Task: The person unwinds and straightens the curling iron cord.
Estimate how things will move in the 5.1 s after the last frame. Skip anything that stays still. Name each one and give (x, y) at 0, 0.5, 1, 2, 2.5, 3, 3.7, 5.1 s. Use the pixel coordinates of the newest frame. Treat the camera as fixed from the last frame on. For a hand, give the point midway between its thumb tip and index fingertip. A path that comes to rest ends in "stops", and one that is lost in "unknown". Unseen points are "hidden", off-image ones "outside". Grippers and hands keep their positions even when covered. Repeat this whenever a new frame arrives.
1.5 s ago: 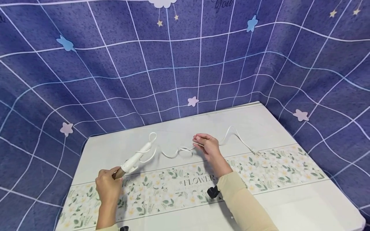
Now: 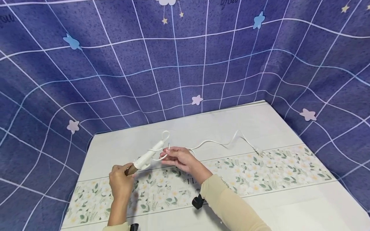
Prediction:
white curling iron with cord: (145, 159) (146, 160) (148, 161) (140, 162) (138, 168) (137, 169) (131, 171) (120, 165)
left hand: (129, 169) (130, 169) (129, 170) (121, 173) (119, 174) (117, 175) (110, 179) (102, 180)
right hand: (160, 151) (169, 142) (181, 131) (191, 126) (196, 119) (203, 115) (210, 112) (191, 138)

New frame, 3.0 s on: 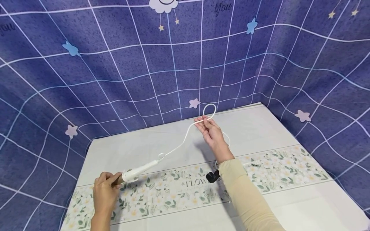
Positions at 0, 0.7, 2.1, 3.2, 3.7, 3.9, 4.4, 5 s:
white curling iron with cord: (135, 172) (129, 174) (119, 169) (113, 170) (111, 172) (110, 173) (107, 175) (105, 176)
left hand: (115, 179) (108, 183) (100, 184) (96, 188) (95, 191) (94, 192) (92, 195) (91, 197)
right hand: (200, 117) (207, 115) (189, 140) (199, 140) (206, 140) (206, 140) (204, 141) (202, 143)

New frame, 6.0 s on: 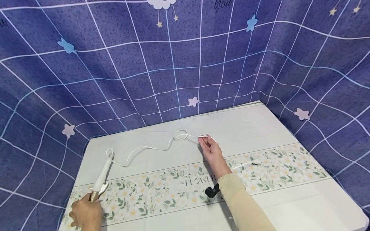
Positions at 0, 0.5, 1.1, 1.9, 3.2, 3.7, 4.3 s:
right hand: (204, 136) (217, 130) (239, 124) (253, 120) (262, 119) (263, 120) (252, 122)

